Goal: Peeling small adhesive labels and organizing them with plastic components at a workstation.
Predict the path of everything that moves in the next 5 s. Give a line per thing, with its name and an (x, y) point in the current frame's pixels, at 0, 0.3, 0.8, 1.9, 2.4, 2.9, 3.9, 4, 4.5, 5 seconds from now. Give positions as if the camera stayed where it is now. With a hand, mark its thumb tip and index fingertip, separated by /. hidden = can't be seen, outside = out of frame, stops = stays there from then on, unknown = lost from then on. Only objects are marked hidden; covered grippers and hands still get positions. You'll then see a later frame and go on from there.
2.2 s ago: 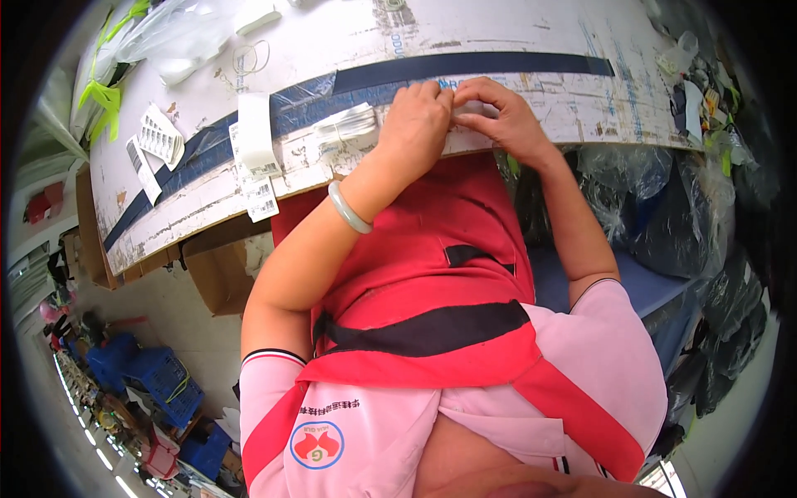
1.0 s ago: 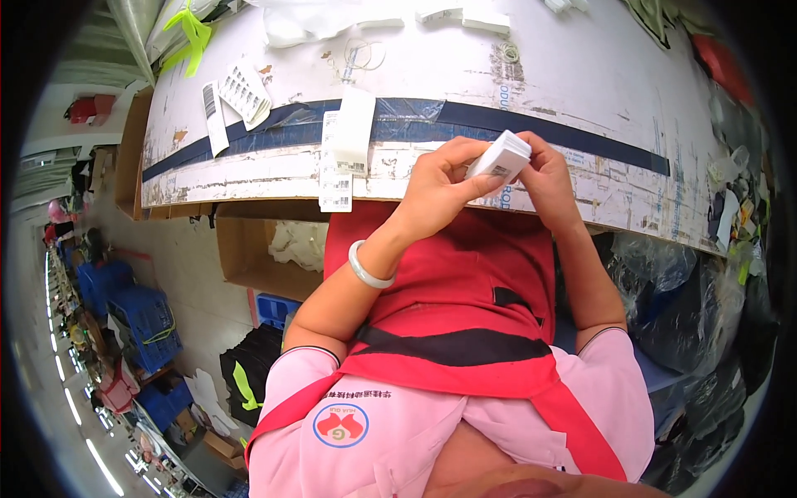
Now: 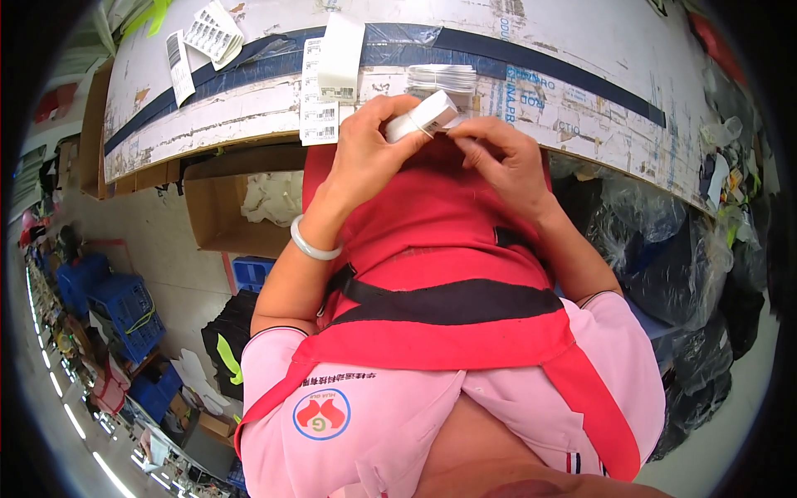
bundle of white barcode tags: (421, 120) (454, 115) (441, 106) (449, 91) (457, 91) (398, 55) (398, 74) (402, 74) (401, 81) (413, 85)
left hand: (421, 133)/(418, 105) (438, 127)/(449, 101) (442, 120)/(438, 57) (452, 113)/(443, 57) (460, 113)/(448, 60) (379, 37)/(416, 53) (368, 57)/(408, 60) (374, 55)/(415, 59) (374, 63)/(411, 64) (384, 67)/(422, 68)
right hand: (459, 148)/(452, 132) (459, 123)/(462, 94) (453, 123)/(457, 100) (450, 27)/(448, 19) (401, 7)/(408, 7) (436, 37)/(441, 34) (444, 52)/(444, 62) (439, 64)/(439, 66) (437, 72)/(434, 61) (461, 51)/(433, 42)

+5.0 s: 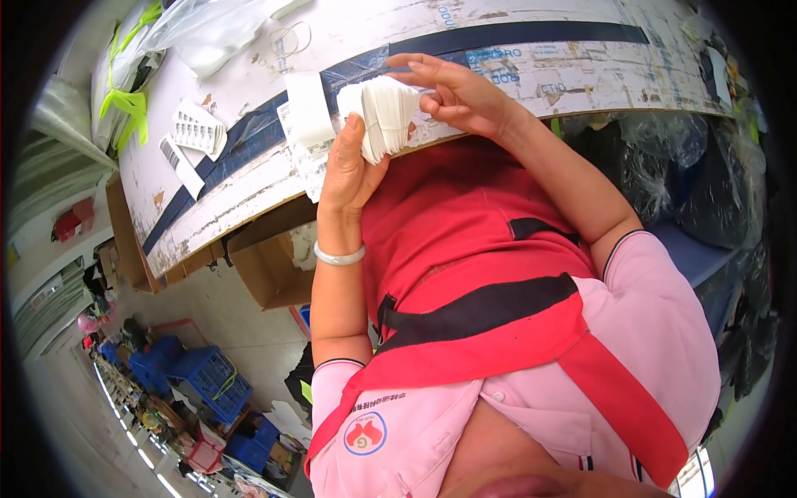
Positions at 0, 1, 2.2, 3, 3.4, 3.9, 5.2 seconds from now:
bundle of white barcode tags: (384, 115) (382, 94) (383, 106) (389, 110) stops
left hand: (347, 112)/(387, 93) (403, 114)/(358, 72) (383, 130)/(352, 75) (393, 134)/(340, 84) (388, 140)/(333, 91) (397, 143)/(349, 90) (370, 131)/(338, 104)
right hand: (413, 61)/(387, 63) (417, 126)/(402, 115) (405, 123)/(386, 97) (409, 126)/(360, 87) (417, 122)/(372, 79) (410, 130)/(366, 88) (403, 122)/(360, 83)

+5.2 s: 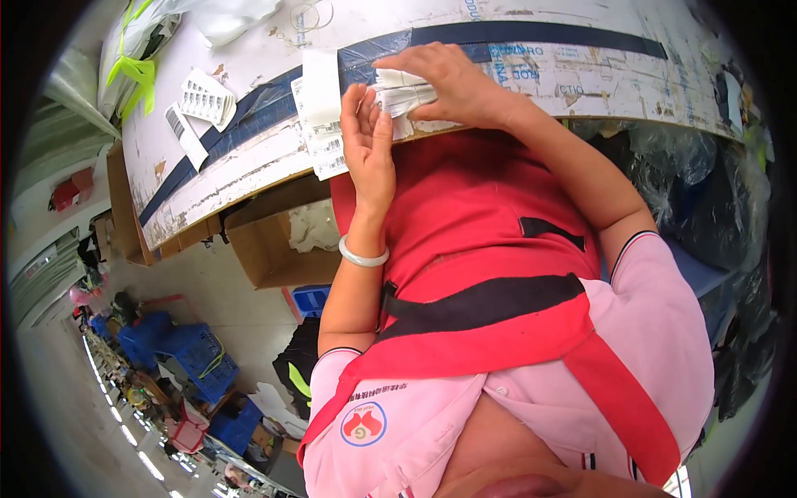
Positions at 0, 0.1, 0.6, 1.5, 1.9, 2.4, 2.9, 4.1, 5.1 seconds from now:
bundle of white barcode tags: (403, 93) (404, 85) (496, 24) (496, 24) outside outside outside hidden outside
left hand: (382, 114)/(352, 85) (384, 117)/(354, 88) (394, 122)/(369, 92) (402, 128)/(389, 99) (408, 136)/(403, 107) (419, 145)/(421, 120) (424, 155)/(433, 130) (430, 150)/(439, 126) (423, 174)/(432, 162)
right hand: (416, 109)/(377, 65) (418, 103)/(383, 55) (494, 51)/outside (498, 52)/outside (508, 14)/outside outside unknown

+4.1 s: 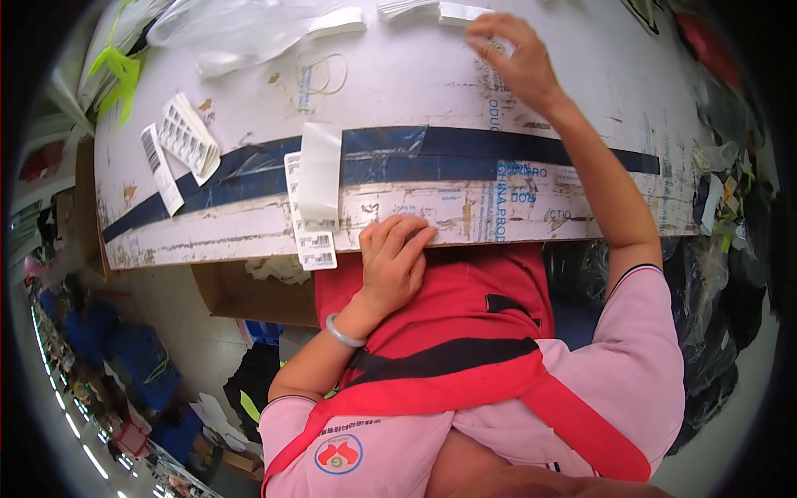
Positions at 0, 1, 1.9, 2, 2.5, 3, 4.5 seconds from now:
stack of blank white tags: (336, 22) (336, 22) (342, 17) (333, 24) (413, 230) (409, 229) (415, 248)
left hand: (415, 249)/(430, 231) (403, 266)/(414, 259) (415, 237)/(422, 225) (413, 237)/(420, 227) (363, 220)/(382, 198) (387, 224)/(399, 199) (410, 249)/(412, 220)
right hand: (474, 48)/(474, 24) (403, 115)/(402, 103) (355, 24)/(363, 2) (351, 33)/(356, 9) (440, 232)/(421, 200) (419, 233)/(421, 221) (437, 245)/(425, 215)

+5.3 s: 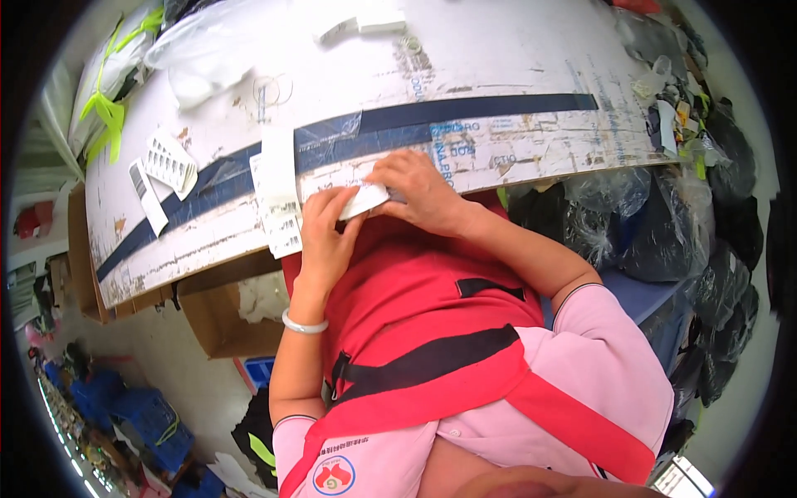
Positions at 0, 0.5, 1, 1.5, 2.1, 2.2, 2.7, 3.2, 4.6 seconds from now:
stack of blank white tags: (364, 200) (368, 200) (370, 193) (365, 207) (363, 220) (363, 222) (368, 214) (370, 200) (360, 192)
left hand: (359, 215)/(355, 190) (367, 214)/(361, 188) (373, 205)/(366, 180) (361, 217)/(360, 195) (348, 230)/(332, 201) (358, 235)/(347, 203) (373, 229)/(365, 201) (359, 207)/(353, 188) (352, 204)/(332, 176)
right hand: (376, 210)/(369, 180) (380, 213)/(364, 176) (384, 141)/(361, 132) (387, 225)/(368, 177) (396, 216)/(382, 208) (395, 218)/(379, 210) (391, 219)/(380, 195) (386, 200)/(394, 196) (392, 192)/(398, 173)

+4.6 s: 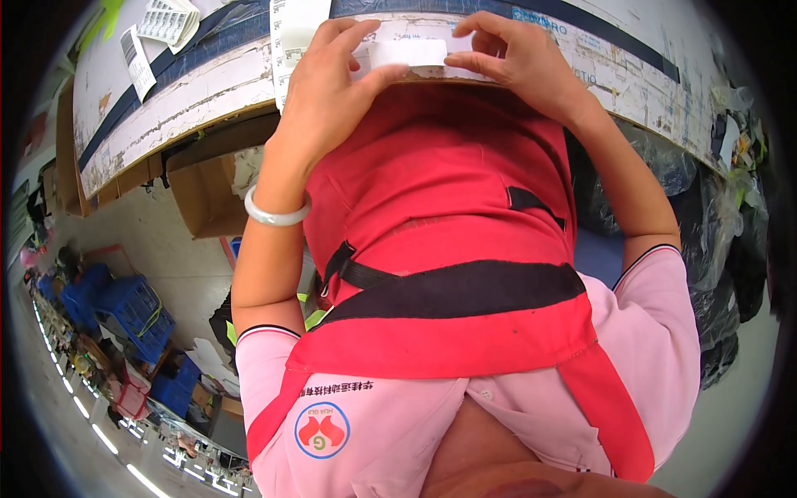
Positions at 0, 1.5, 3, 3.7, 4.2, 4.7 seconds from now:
stack of blank white tags: (408, 54) (412, 65) (407, 66) (387, 65) stops
white label backing strip: (303, 19) (303, 19) (303, 19) (312, 25) (336, 30) (351, 87)
left hand: (396, 63)/(377, 29) (393, 76)/(408, 34) (355, 78)/(369, 66) (342, 62)/(344, 50) (300, 45)/(290, 16) (358, 132)/(359, 115)
right hand: (451, 62)/(460, 45) (443, 80)/(444, 46) (478, 61)/(461, 59) (470, 50)/(470, 47) (402, 60)/(398, 41) (377, 115)/(378, 114)

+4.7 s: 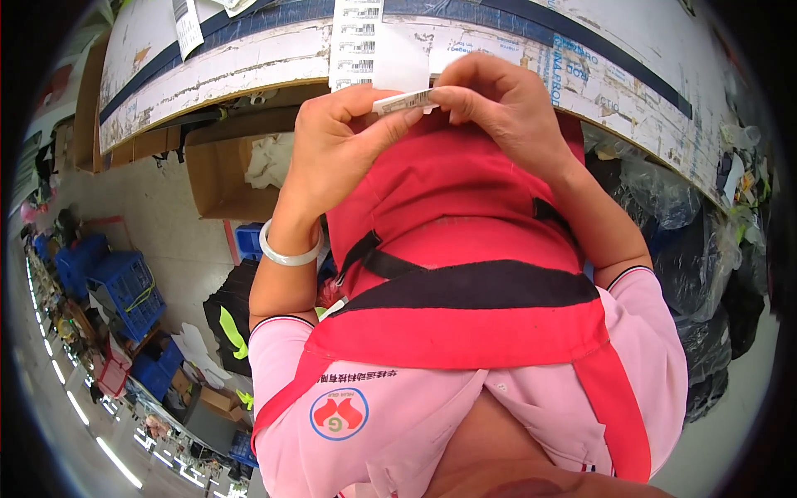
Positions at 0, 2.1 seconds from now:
white label backing strip: (402, 81) (379, 156)
small barcode sticker: (408, 101) (454, 64)
left hand: (412, 119)/(415, 104) (358, 146)/(385, 166)
right hand: (434, 105)/(432, 106) (474, 56)/(475, 63)

